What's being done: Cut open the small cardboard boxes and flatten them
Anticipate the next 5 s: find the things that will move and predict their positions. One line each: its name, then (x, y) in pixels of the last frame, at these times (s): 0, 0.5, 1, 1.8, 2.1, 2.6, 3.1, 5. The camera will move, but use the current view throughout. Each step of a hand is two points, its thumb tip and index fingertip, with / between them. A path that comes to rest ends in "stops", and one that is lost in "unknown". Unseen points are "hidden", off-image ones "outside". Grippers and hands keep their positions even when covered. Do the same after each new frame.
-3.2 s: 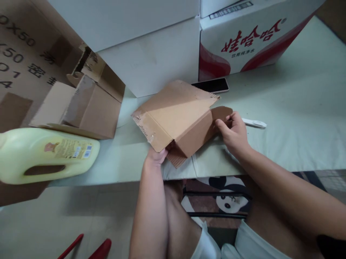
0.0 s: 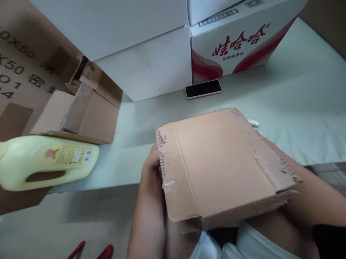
small brown cardboard box with torn flaps: hidden hidden (184, 138) (191, 140) (202, 139) (201, 133) (204, 134) hidden

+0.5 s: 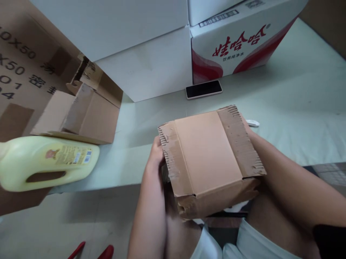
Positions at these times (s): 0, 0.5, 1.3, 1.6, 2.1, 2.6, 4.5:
small brown cardboard box with torn flaps: hidden (185, 138) (191, 140) (203, 139) (201, 133) (205, 134) hidden

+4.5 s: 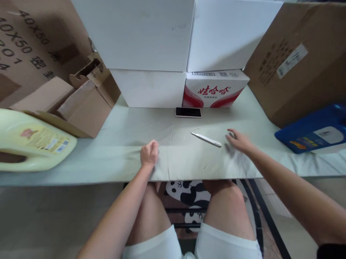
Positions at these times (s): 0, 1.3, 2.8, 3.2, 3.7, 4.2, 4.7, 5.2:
small taped brown cardboard box: (68, 108) (68, 108) (177, 144) (163, 140) (173, 130) (160, 125) (165, 133) (166, 134)
white utility knife: (207, 140) (207, 140) (207, 140) (207, 140) (207, 140) (202, 138) (195, 140) (194, 146)
left hand: (157, 143)/(159, 149) (88, 144)/(89, 150) (145, 127)/(144, 120) (132, 125)/(138, 122) (154, 135)/(161, 139) (140, 129)/(147, 126) (151, 134)/(154, 131) (151, 134)/(154, 130)

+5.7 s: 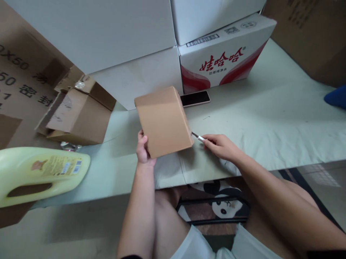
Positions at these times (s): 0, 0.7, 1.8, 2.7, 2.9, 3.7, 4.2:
small taped brown cardboard box: (164, 122) (155, 121) (177, 119) (178, 119) (177, 119) (172, 122) (174, 121)
white utility knife: (202, 140) (212, 133) (210, 141) (209, 142) (208, 142) (207, 140) hidden
left hand: (145, 136)/(146, 131) (136, 134)/(144, 129) (146, 133)/(152, 132) (154, 134)/(154, 135) (152, 133)/(155, 134) (139, 137)/(143, 133) (152, 135)/(159, 130)
right hand: (202, 142)/(200, 147) (210, 136)/(207, 136) (203, 142)/(196, 132) (202, 142)/(199, 140) (202, 142)/(199, 140) (202, 143)/(196, 133) (202, 144)/(194, 133)

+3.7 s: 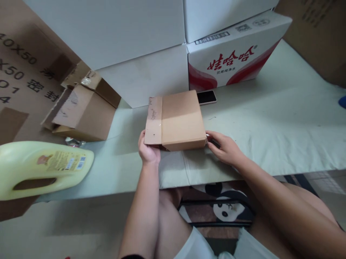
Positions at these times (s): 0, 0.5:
left hand: (144, 135)/(148, 131) (157, 133)/(165, 128)

